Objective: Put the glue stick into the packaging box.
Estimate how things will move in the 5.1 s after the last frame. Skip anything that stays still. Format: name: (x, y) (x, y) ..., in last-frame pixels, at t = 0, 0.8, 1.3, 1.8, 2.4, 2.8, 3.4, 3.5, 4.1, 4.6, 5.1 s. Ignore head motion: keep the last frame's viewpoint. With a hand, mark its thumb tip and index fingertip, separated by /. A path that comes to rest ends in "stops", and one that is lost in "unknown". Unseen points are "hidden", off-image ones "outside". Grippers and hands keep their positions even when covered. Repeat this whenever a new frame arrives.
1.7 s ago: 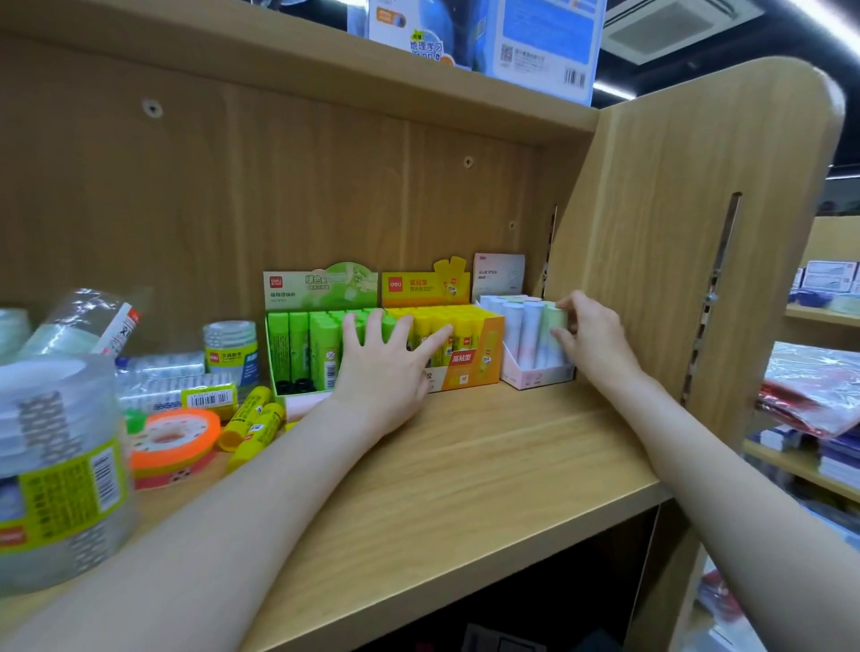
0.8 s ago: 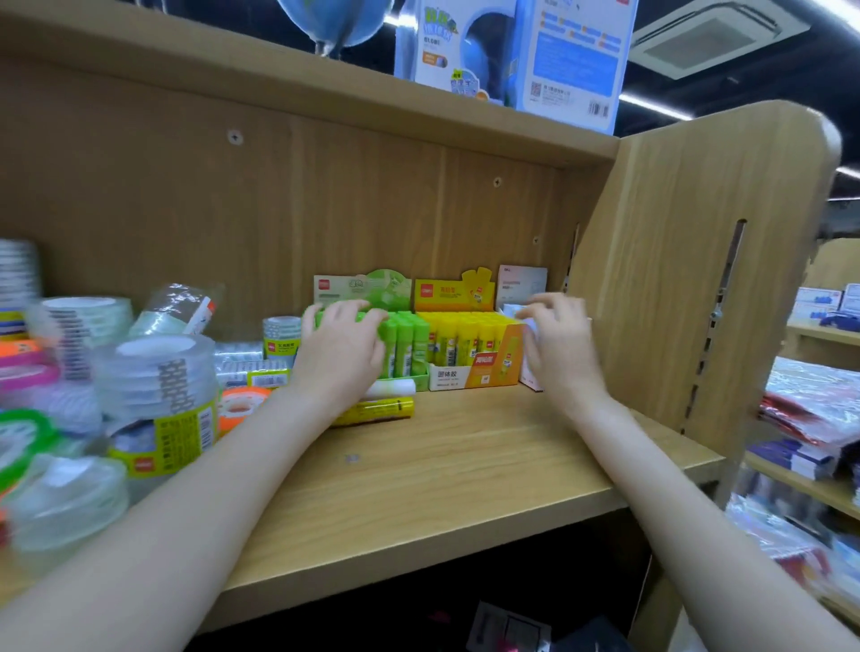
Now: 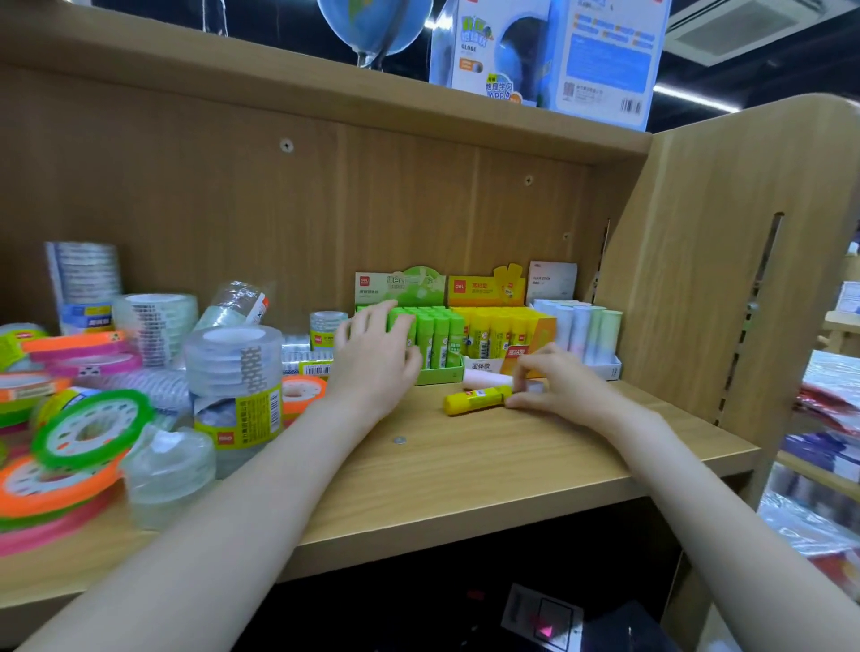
pastel pink glue stick: (492, 380) (604, 323) (594, 334) (595, 334) (601, 328) (569, 338) (576, 338) stops
yellow glue stick: (477, 399) (477, 399) (477, 399) (477, 399) (477, 399) (477, 399) (477, 399) (477, 399) (496, 389) (497, 321) (488, 336)
yellow glue stick: (399, 376) (399, 376) (399, 376) (399, 376) (399, 376) (399, 376) (399, 376) (401, 380) (410, 397) (433, 381) (433, 381)
left hand: (422, 340)/(417, 307) (467, 375)/(478, 356) (470, 373)/(477, 356) (471, 373)/(476, 357) (472, 373)/(476, 357) (472, 370)/(477, 356) (472, 369)/(479, 347) (465, 360)/(474, 337) (418, 400)/(434, 384) (409, 405)/(427, 362) (428, 375)/(443, 331)
right hand: (506, 402)/(519, 391) (596, 338)/(603, 301) (600, 322)/(601, 305) (598, 329)/(599, 310) (607, 311)/(608, 303) (572, 324)/(571, 314) (592, 325)/(586, 299) (577, 333)/(567, 321) (497, 394)/(494, 367) (493, 318)/(490, 289) (481, 321)/(492, 311)

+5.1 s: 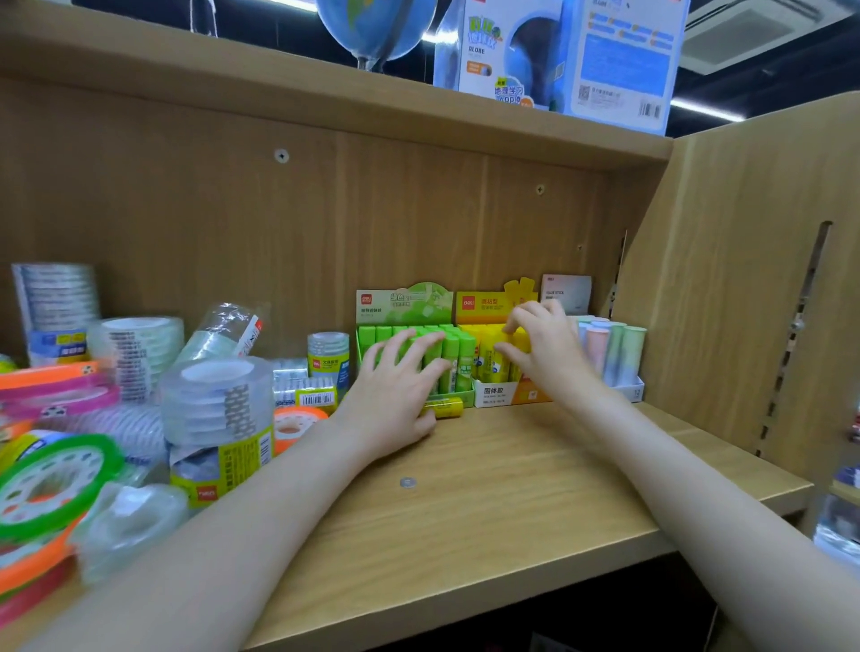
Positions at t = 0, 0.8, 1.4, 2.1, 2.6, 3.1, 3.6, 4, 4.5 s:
yellow glue stick: (442, 407) (466, 406) (485, 328) (506, 312) (495, 323) (499, 352) (485, 354) hidden hidden
left hand: (438, 403)/(453, 353) (406, 381)/(434, 332) (411, 378)/(436, 330) (411, 378)/(436, 333) (402, 386)/(426, 329) (405, 378)/(424, 318) (405, 380)/(425, 318) (409, 382)/(424, 314) (319, 423)/(332, 390)
right hand: (493, 341)/(505, 330) (479, 406)/(471, 380) (477, 307)/(491, 299) (501, 320)/(495, 305) (498, 320)/(486, 299) (475, 341)/(483, 322) (483, 348)/(474, 326) (497, 342)/(479, 301) (445, 406)/(422, 371)

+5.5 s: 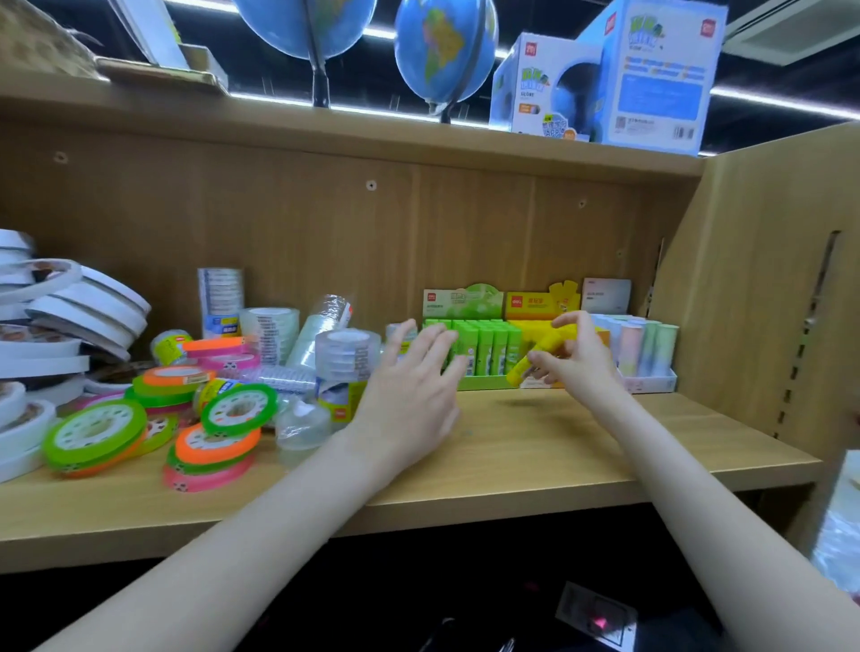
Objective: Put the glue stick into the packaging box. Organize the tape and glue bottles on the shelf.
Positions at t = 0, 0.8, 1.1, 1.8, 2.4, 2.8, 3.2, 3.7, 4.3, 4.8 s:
orange and pink tape rolls: (387, 389) (387, 389) (387, 389) (387, 389) (437, 414) (437, 426) (437, 426) (437, 426) (424, 417) (424, 385)
wide clear tape pack with yellow label: (347, 372) (347, 372) (347, 372) (347, 372) (347, 372) (346, 387) (410, 365) (421, 341) (404, 356) (404, 356)
single green tape roll: hidden hidden hidden hidden hidden hidden (350, 372) (340, 384) (418, 459) (418, 459)
left hand: (433, 412)/(438, 376) (472, 376)/(478, 350) (463, 386)/(467, 367) (355, 373)/(351, 337) (331, 363)/(344, 326) (304, 380)/(316, 330) (295, 388)/(304, 352) (267, 409)/(269, 362) (246, 465)/(258, 404) (234, 448)/(236, 396)
right hand: (523, 355)/(545, 329) (529, 327)/(534, 331) (538, 341)/(529, 323) (444, 405)/(421, 354) (424, 435)/(416, 401) (340, 404)/(337, 328) (390, 375)/(403, 325) (358, 371)/(347, 354) (391, 421)/(366, 416) (394, 404)/(406, 371)

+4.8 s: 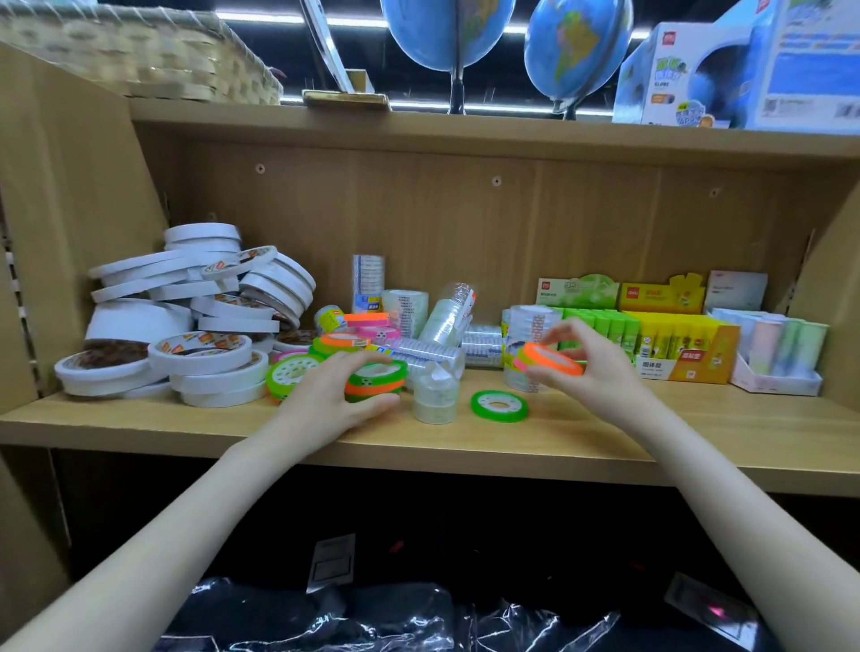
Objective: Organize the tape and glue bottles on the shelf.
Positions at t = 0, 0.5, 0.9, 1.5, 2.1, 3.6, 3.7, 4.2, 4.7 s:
orange and pink tape rolls: (548, 362) (555, 388) (576, 387) hidden hidden (590, 393) stops
green, orange and pink tape stack: (375, 378) (394, 350) (530, 359) (497, 381) (520, 398) (527, 387) stops
lime green topped tape stack: (292, 375) (292, 375) (292, 375) (292, 375) (292, 375) (327, 382) (314, 382) (321, 382) (307, 382)
left hand: (397, 396)/(395, 357) (427, 369)/(410, 326) (544, 376)/(526, 328) (478, 399)/(471, 344) (474, 398)/(479, 360) (339, 404)/(320, 376) (327, 404)/(309, 374) (349, 392)/(319, 353) (324, 404)/(317, 355)
right hand: (524, 374)/(535, 346) (531, 411)/(537, 383) (565, 409)/(561, 362) (503, 398)/(498, 365) (508, 411)/(506, 378) (405, 371)/(402, 346) (382, 370)/(374, 341) (348, 373)/(327, 342) (331, 383)/(325, 347)

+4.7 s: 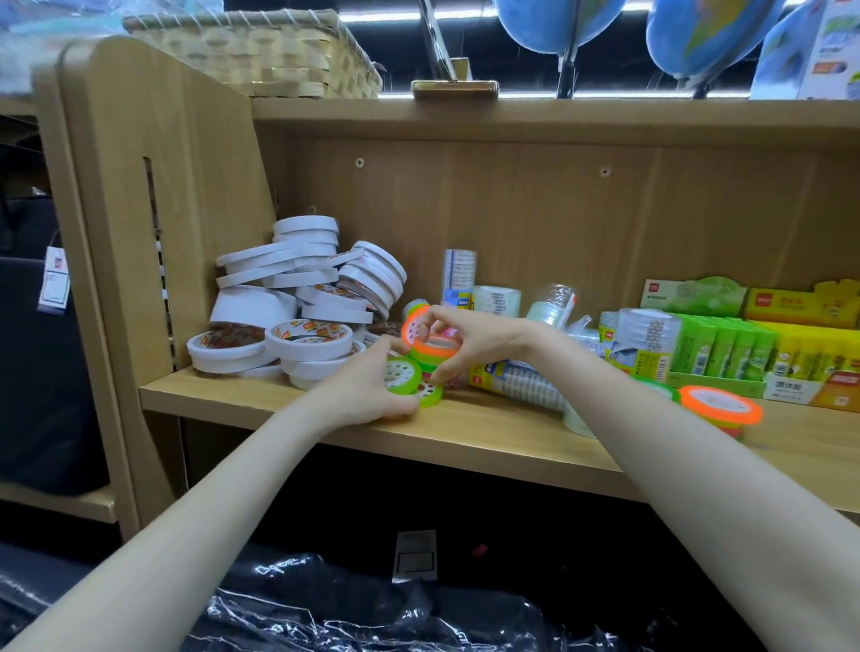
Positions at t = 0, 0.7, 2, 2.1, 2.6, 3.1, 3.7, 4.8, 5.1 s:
lime green topped tape stack: (402, 375) (495, 328) (653, 374) (648, 376) (644, 375) (642, 373) (649, 378) stops
orange topped neon tape stack: (433, 339) (668, 329) (727, 401) stops
clear tape rolls in torn wrapper: (550, 308) (550, 308) (550, 308) (550, 308) (550, 308) (550, 308) (547, 321) (486, 298) (486, 294)
short tube of small clear tapes: hidden hidden hidden hidden hidden hidden (578, 338) (542, 322) (531, 320)
left hand: (423, 400)/(415, 350) (511, 345)/(492, 304) (623, 361)/(614, 341) (624, 385)/(613, 364) (593, 412)/(580, 377) (589, 396)/(564, 363) (554, 335)/(562, 320) (497, 307)/(495, 272) (497, 303)/(494, 255)
right hand: (428, 378)/(422, 342) (640, 346)/(638, 309) (668, 382)/(646, 334) (653, 404)/(624, 353) (628, 399)/(646, 352) (638, 384)/(659, 351) (579, 345)/(572, 320) (546, 315)/(541, 294) (539, 316)/(531, 292)

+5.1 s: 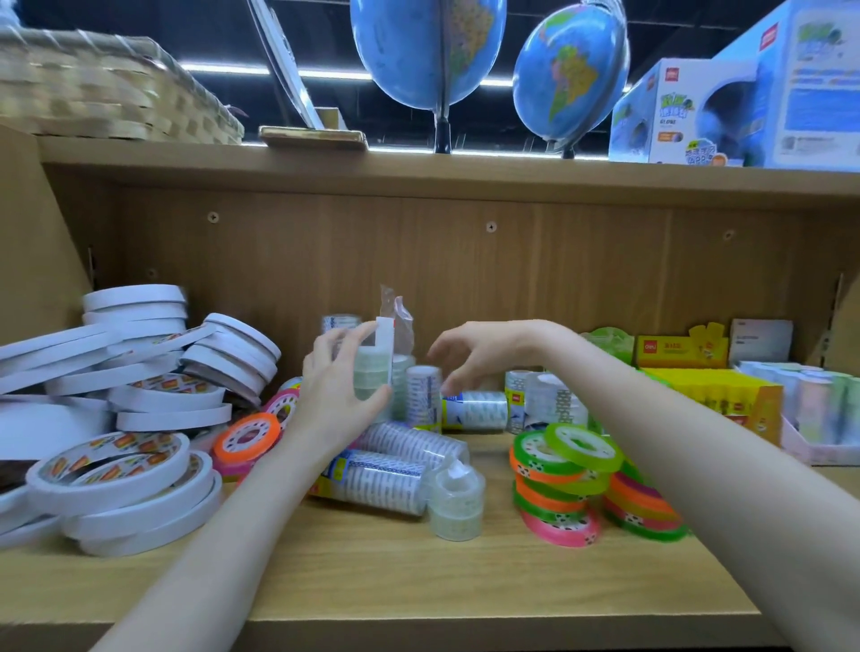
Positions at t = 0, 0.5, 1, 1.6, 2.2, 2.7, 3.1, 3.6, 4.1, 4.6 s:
clear tape rolls in torn wrapper: (375, 370) (379, 368) (374, 369) (374, 362) (373, 364) (373, 360) (375, 364) (365, 372) (366, 380) (373, 388)
clear tape tube with blue-yellow label: (474, 411) (477, 420) (483, 385) (494, 319) (482, 334) (480, 393) (476, 399) (476, 399) (476, 399) hidden
long tube of small clear tapes: (413, 445) (413, 445) (413, 445) (413, 445) (413, 445) (413, 445) (413, 445) (413, 445) (392, 445) (493, 393)
left hand: (387, 380)/(379, 323) (393, 386)/(405, 360) (389, 387)/(403, 357) (385, 387)/(401, 359) (385, 386)/(400, 357) (385, 386)/(402, 358) (384, 385)/(401, 355) (384, 384)/(349, 320) (375, 372)/(360, 340) (384, 382)/(366, 360)
right hand: (438, 390)/(428, 360) (475, 437)/(493, 405) (472, 368)/(468, 331) (499, 282)/(521, 280) (474, 342)/(495, 285) (482, 378)/(498, 348) (519, 392)/(528, 378) (409, 359)/(388, 327) (420, 446)/(447, 431) (477, 330)/(491, 303)

